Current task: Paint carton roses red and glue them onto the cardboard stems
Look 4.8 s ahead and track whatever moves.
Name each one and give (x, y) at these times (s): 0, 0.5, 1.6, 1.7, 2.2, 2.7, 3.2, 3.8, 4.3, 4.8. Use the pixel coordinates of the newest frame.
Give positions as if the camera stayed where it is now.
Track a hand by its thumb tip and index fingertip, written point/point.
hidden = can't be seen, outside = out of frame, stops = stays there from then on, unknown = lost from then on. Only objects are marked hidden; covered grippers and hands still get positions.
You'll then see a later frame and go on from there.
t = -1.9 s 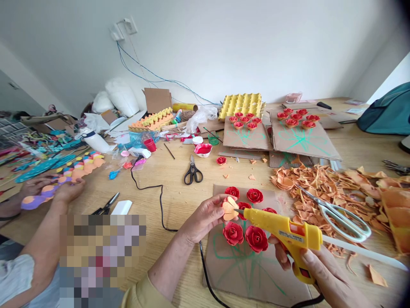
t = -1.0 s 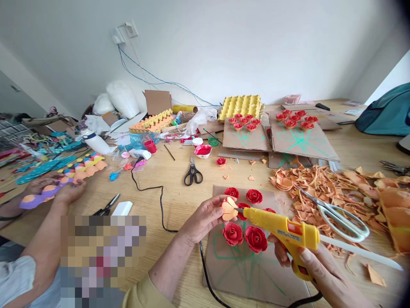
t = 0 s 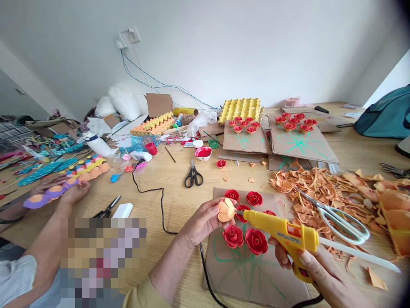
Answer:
yellow hot glue gun: (288, 235) (287, 237) (288, 242) (287, 241) (287, 242) (284, 242) (284, 244) (283, 243) (281, 243) (279, 244)
right hand: (293, 251)/(291, 268) (295, 254)/(282, 267) (293, 263)/(280, 269) (293, 260)/(278, 267) (292, 260)/(278, 261) (290, 262)/(279, 266) (290, 266)/(273, 245) (290, 267)/(276, 247) (289, 268)/(277, 262) (288, 268)/(271, 244)

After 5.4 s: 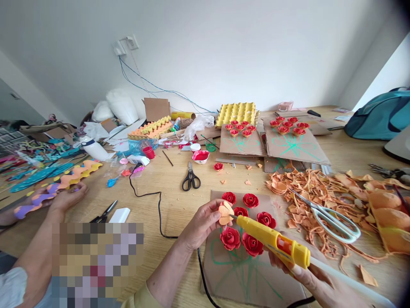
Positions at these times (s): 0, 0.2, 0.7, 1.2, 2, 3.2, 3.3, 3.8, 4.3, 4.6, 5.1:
right hand: (285, 265)/(273, 257) (286, 263)/(273, 258) (285, 261)/(274, 259) (283, 266)/(272, 254) (283, 267)/(271, 251) (278, 260)/(273, 274) (277, 261)/(271, 273) (277, 261)/(266, 260) (279, 260)/(279, 275) (279, 259)/(284, 278) (279, 261)/(287, 282)

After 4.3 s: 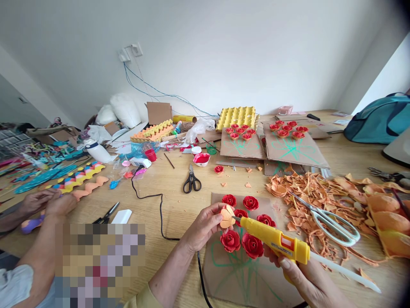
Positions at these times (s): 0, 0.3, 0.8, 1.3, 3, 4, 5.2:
yellow hot glue gun: (279, 241) (280, 241) (280, 242) (279, 242) hidden (300, 221) (301, 217)
red carton rose with orange underside: (227, 216) (225, 217) (225, 217) (223, 217) (219, 208) (215, 210) (215, 210)
left hand: (224, 216)/(232, 213) (222, 215)/(231, 213) (222, 214)/(234, 214) (219, 213)/(231, 214) (216, 209)/(223, 203) (217, 218)/(221, 205) (217, 218)/(219, 205)
right hand: (278, 262)/(279, 278) (279, 261)/(284, 281) (279, 263)/(287, 285) (278, 263)/(277, 276) unknown

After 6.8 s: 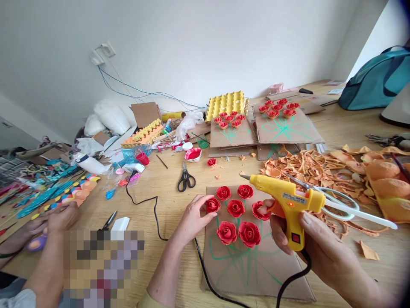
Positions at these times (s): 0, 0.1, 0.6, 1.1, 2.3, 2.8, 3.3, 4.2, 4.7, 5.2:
left hand: (214, 212)/(215, 198) (214, 213)/(215, 199) (214, 212)/(215, 198) (214, 212)/(215, 198) (214, 213)/(216, 200) (214, 217)/(218, 203) (215, 218)/(216, 199) (219, 216)/(218, 201) (219, 216)/(219, 204) (206, 201)/(208, 197)

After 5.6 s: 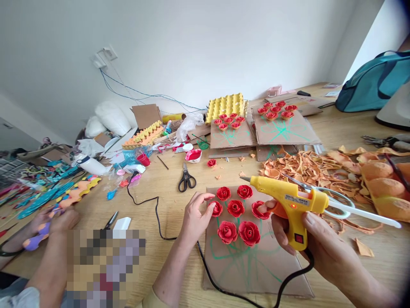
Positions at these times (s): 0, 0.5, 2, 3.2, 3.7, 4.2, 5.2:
yellow hot glue gun: (292, 200) (294, 199) (295, 193) stops
left hand: (211, 203)/(214, 199) (209, 197)/(213, 195) (205, 189)/(209, 199) (230, 240)/(227, 223) (236, 256)/(234, 225) (234, 251)/(235, 225) (229, 243)/(231, 221)
right hand: (299, 214)/(272, 215) (303, 211)/(277, 217) (305, 204)/(275, 203) (302, 201)/(275, 201) (303, 201)/(274, 202) (304, 202)/(274, 204) (304, 205)/(274, 203)

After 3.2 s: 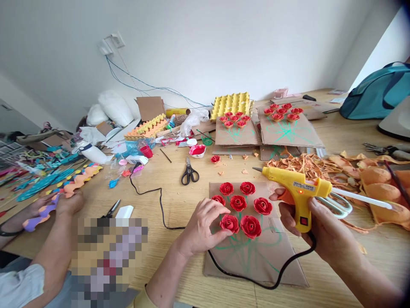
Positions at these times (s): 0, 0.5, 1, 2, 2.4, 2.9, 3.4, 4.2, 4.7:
yellow hot glue gun: (299, 188) (298, 189) (298, 189) (298, 190) (298, 190) (300, 191) (304, 191) (287, 199) (280, 210)
red carton rose with orange underside: (238, 203) (238, 203) (238, 203) (238, 203) (238, 203) (238, 203) (237, 202) (227, 186) (230, 190)
left hand: (232, 231)/(230, 215) (236, 247)/(236, 218) (235, 243)/(236, 218) (230, 234)/(234, 214) (233, 237)/(236, 216) (218, 206)/(222, 201) (242, 213)/(243, 198) (224, 189)/(227, 178) (224, 191)/(231, 179)
right hand: (306, 196)/(279, 196) (307, 197)/(278, 198) (308, 198)/(278, 199) (308, 200)/(278, 198) (307, 200)/(278, 200) (311, 200)/(282, 204) (314, 200)/(283, 201) (293, 208)/(277, 220) (285, 222)/(283, 246)

